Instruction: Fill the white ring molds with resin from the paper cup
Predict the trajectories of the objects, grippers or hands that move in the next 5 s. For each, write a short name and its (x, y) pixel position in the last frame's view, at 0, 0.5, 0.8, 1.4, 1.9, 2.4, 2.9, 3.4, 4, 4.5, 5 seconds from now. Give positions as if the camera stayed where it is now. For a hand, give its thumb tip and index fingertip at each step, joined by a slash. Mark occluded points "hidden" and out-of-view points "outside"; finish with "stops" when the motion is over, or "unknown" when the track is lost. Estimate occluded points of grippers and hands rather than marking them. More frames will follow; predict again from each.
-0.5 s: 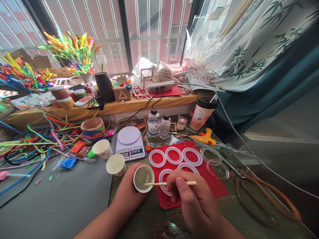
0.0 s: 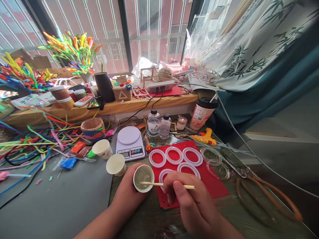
wooden stirring stick: (167, 185) (169, 187) (173, 184) (170, 183) (170, 175) (167, 169) (169, 179) (165, 180) (171, 179) (167, 177) (165, 177)
right hand: (175, 176)/(169, 194) (176, 177)/(169, 194) (177, 175)/(170, 192) (178, 175)/(170, 192) (173, 170)/(163, 178) (178, 166)/(168, 161) (177, 179)/(169, 172) (174, 181)/(166, 172) (176, 177)/(167, 179) (178, 175)/(165, 174) (178, 175)/(165, 174)

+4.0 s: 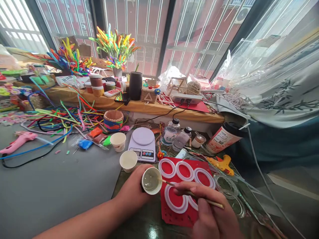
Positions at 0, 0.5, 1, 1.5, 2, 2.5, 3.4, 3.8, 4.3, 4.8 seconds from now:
wooden stirring stick: (191, 193) (191, 190) (187, 189) (185, 195) (185, 193) (189, 193) (192, 195) (190, 191) (193, 186) (188, 191)
right hand: (197, 193)/(188, 192) (203, 192)/(189, 186) (202, 192)/(188, 186) (200, 196)/(188, 191) (201, 193)/(190, 188) (204, 192)/(191, 188) (207, 196)/(190, 189) (203, 198)/(191, 188) (207, 191)/(193, 184) (204, 194)/(189, 186)

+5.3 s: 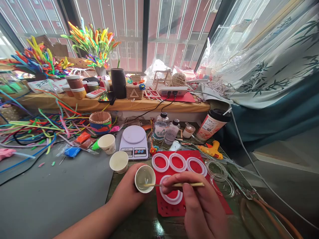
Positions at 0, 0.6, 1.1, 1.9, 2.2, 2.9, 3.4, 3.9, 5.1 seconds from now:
wooden stirring stick: (173, 185) (183, 187) (180, 188) (186, 186) (185, 184) (185, 187) (186, 183) (183, 182) (179, 190)
right hand: (188, 182)/(174, 179) (188, 184)/(175, 179) (188, 184)/(174, 180) (188, 185)/(174, 186) (190, 186)/(174, 184) (187, 186)/(172, 188) (188, 185)/(175, 187) (188, 183)/(173, 185) (186, 183)/(172, 184)

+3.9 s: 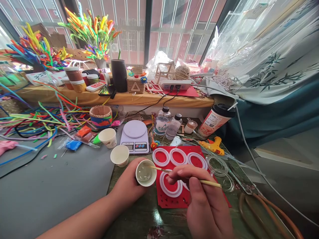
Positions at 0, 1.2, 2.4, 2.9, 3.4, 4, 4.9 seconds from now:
wooden stirring stick: (185, 176) (180, 184) (192, 189) (191, 189) (186, 184) (180, 180) (181, 190)
right hand: (190, 177)/(175, 178) (188, 177)/(174, 178) (195, 190)/(176, 180) (194, 187)/(176, 178) (189, 179)/(173, 177) (189, 180)/(172, 176) (195, 186)/(177, 179)

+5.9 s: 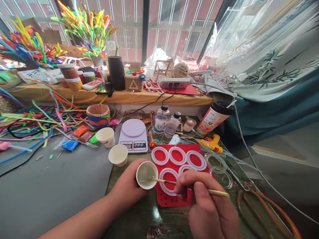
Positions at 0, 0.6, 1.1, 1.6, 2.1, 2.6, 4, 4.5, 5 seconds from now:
wooden stirring stick: (190, 187) (182, 182) (188, 180) (185, 184) (183, 187) (184, 183) (190, 178) (185, 179) (185, 182)
right hand: (192, 179)/(176, 182) (183, 184)/(168, 182) (189, 181)/(173, 182) (195, 180)/(178, 179) (191, 184)/(176, 178) (194, 178)/(178, 175) (193, 175)/(177, 174) (191, 179)/(174, 177) (193, 180)/(175, 179)

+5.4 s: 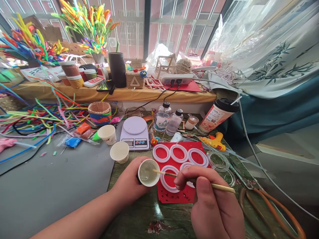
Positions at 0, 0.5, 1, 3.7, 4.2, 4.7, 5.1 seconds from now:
wooden stirring stick: (193, 181) (191, 180) (188, 179) (187, 180) (181, 173) (180, 184) (182, 179)
right hand: (196, 176)/(178, 176) (198, 175)/(179, 173) (202, 172)/(183, 173) (185, 186)/(186, 176) (190, 172)/(180, 164) (191, 179)/(178, 169) (193, 180)/(179, 170)

